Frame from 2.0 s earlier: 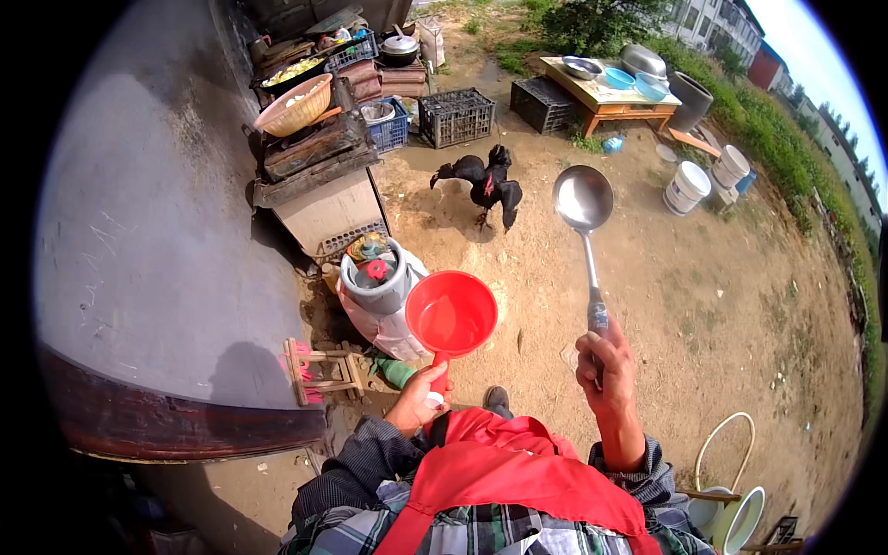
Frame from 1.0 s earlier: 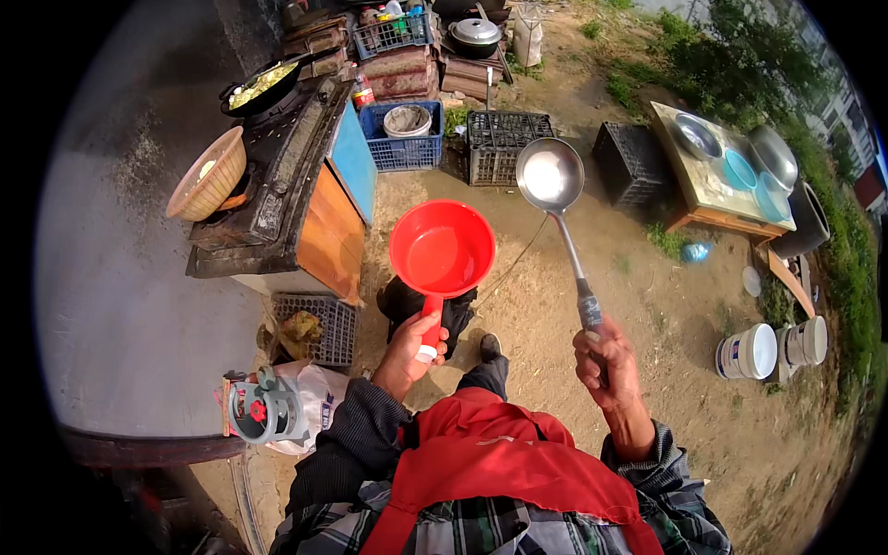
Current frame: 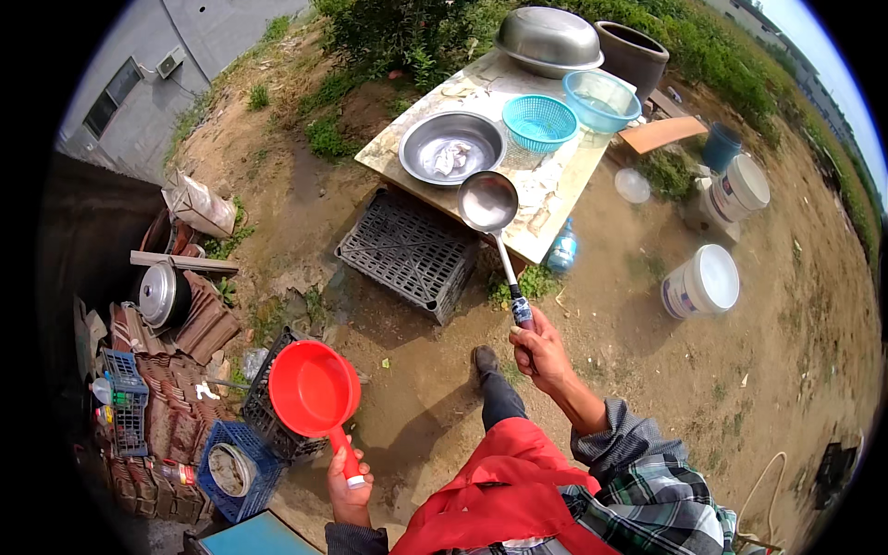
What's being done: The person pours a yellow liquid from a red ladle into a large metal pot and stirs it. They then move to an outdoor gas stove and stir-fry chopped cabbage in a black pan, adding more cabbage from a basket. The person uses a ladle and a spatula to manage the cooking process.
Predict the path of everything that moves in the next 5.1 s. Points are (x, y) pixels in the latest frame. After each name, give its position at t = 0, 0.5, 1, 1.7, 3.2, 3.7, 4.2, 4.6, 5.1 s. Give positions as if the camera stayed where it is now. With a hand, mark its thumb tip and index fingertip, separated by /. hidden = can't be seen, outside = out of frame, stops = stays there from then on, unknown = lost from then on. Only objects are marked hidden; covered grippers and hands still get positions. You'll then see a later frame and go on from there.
red plastic water scoop: (315, 390) (331, 274) (369, 242) (387, 235) hidden hidden hidden hidden hidden
metal ladle with patterned handle: (501, 247) (487, 143) (407, 196) (396, 229) hidden hidden hidden hidden hidden
left hand: (339, 448)/(345, 438) (340, 327)/(348, 326) (385, 276)/(387, 281) (398, 252)/(403, 259) outside outside outside unknown
right hand: (516, 329)/(515, 309) (502, 189)/(501, 182) (468, 231)/(453, 202) (434, 248)/(421, 238) outside unknown

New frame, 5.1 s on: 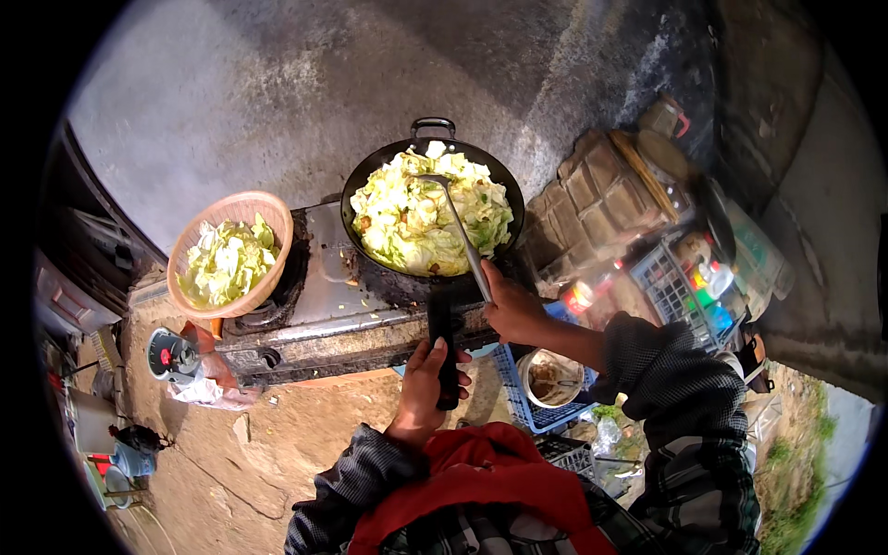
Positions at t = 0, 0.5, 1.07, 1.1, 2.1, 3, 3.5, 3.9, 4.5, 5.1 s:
long metal spatula: (459, 226) (535, 172) (490, 212) (494, 217) (477, 168) (525, 171) (467, 186) (466, 173) (505, 199) (489, 259)
left hand: (440, 342)/(450, 346) (443, 348)/(449, 347) (441, 343)/(448, 348) (438, 344)/(446, 349) (437, 353)/(447, 351) (443, 350)/(450, 350) (448, 352)/(456, 353) (450, 352)/(458, 350) (426, 344)/(432, 334) (190, 316)/(191, 316)
right hand: (483, 306)/(487, 262) (599, 205)/(586, 192) (555, 271)/(543, 235) (554, 288)/(540, 250) (538, 180)/(523, 170) (587, 224)/(580, 195) (533, 212)/(519, 188) (523, 203)/(514, 181) (616, 262)/(593, 225) (574, 313)/(549, 278)

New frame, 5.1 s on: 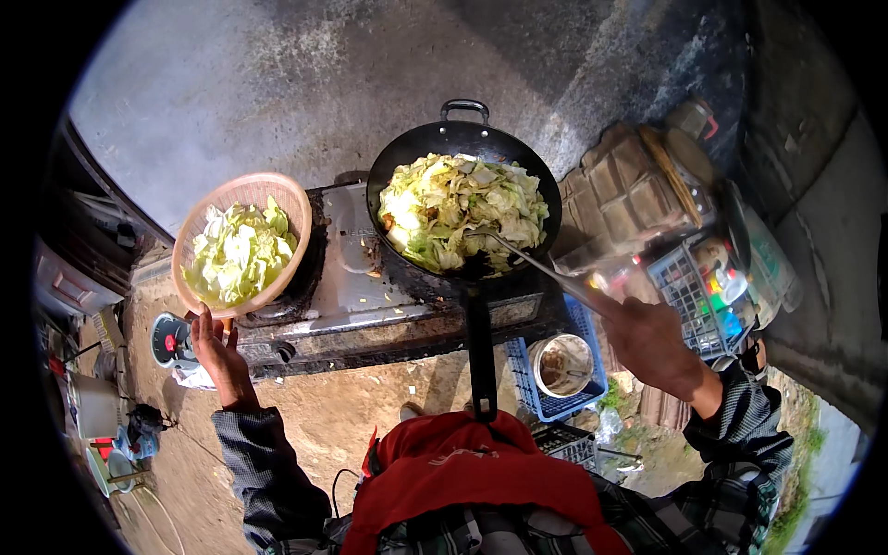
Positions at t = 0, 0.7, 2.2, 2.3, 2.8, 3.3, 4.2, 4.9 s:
pink plastic colander basket: (241, 244) (250, 238) (333, 255) (363, 255) (562, 246) (566, 205) (568, 171) (604, 167)
long metal spatula: (534, 264) (538, 258) (561, 189) (530, 202) (536, 270) stops
left hand: (200, 310)/(201, 308) (225, 290)/(218, 278) (249, 344)/(238, 289) (267, 338)/(253, 279) (435, 259)/(457, 250) (426, 226)/(463, 220) (444, 226)/(462, 214) (477, 234)/(500, 219)
right hand: (617, 329)/(596, 292) (657, 348)/(645, 302) (594, 283)/(595, 246) (565, 284)/(562, 250) (707, 152)/(656, 146) (621, 47)/(601, 84) (556, 7)/(561, 54) outside/(583, 33)

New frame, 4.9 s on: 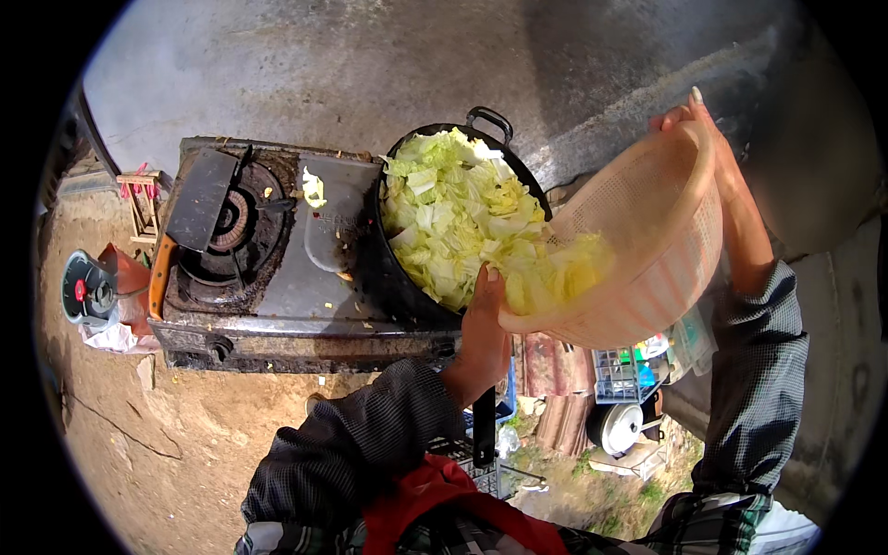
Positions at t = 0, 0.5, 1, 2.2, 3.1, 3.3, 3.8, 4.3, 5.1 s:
pink plastic colander basket: (620, 241) (612, 206) (630, 226) (108, 319) hidden hidden hidden hidden hidden
left hand: (491, 275)/(509, 261) (461, 233)/(484, 215) (484, 236)/(509, 227) (131, 485)/(94, 432) unknown
right hand: (698, 92)/(671, 130) (704, 51)/(667, 85) (739, 85)/(702, 117) (394, 233)/(372, 206) (312, 160)/(354, 175) unknown

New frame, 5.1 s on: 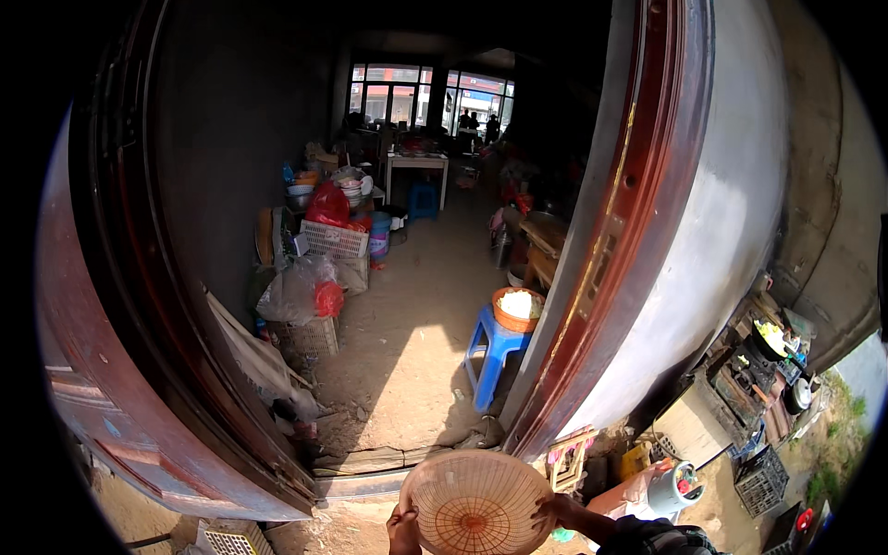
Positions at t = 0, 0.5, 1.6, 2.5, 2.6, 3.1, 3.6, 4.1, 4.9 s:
pink plastic colander basket: (476, 505) (492, 488) (502, 468) (440, 469) (447, 473) (478, 480) (593, 489) (665, 478) (656, 483)
left hand: (409, 509)/(407, 497) (439, 456)/(446, 456) (460, 405)/(462, 413) (387, 487)/(391, 486) (391, 484)/(396, 486) (433, 489)/(444, 488) (566, 493)/(568, 491) (658, 480)/(652, 480) (663, 460)/(644, 468)
right hand: (537, 505)/(533, 503) (550, 471)/(546, 481) (557, 482)/(546, 489) (496, 525)/(494, 530) (494, 529)/(493, 534) outside/(502, 554) outside outside outside

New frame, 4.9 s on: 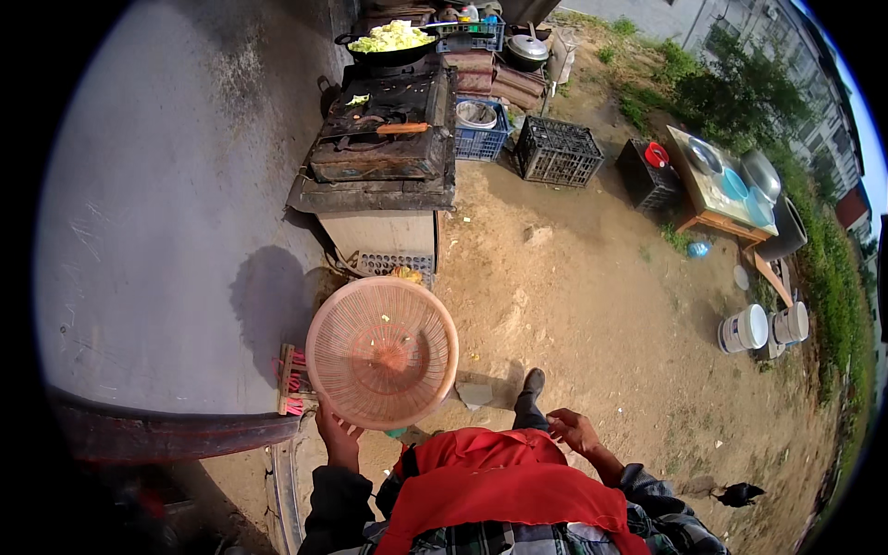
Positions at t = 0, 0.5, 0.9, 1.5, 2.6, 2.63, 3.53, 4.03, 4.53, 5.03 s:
long metal spatula: (441, 24) (441, 24) (441, 24) (430, 28) (416, 12) (418, 15) (402, 16) (412, 15) (436, 10) (398, 13)
left hand: (319, 395)/(326, 397) (395, 271)/(404, 266) (491, 102)/(504, 110) (477, 50)/(472, 56) stops
right hand: (553, 419)/(551, 417) (583, 186)/(579, 189) (537, 54)/(533, 56) (447, 35)/(440, 27) (442, 11)/(425, 10) (442, 13)/(426, 11) (419, 7)/(408, 12) (434, 12)/(418, 13) (466, 15)/(452, 8) (422, 6)/(409, 9)

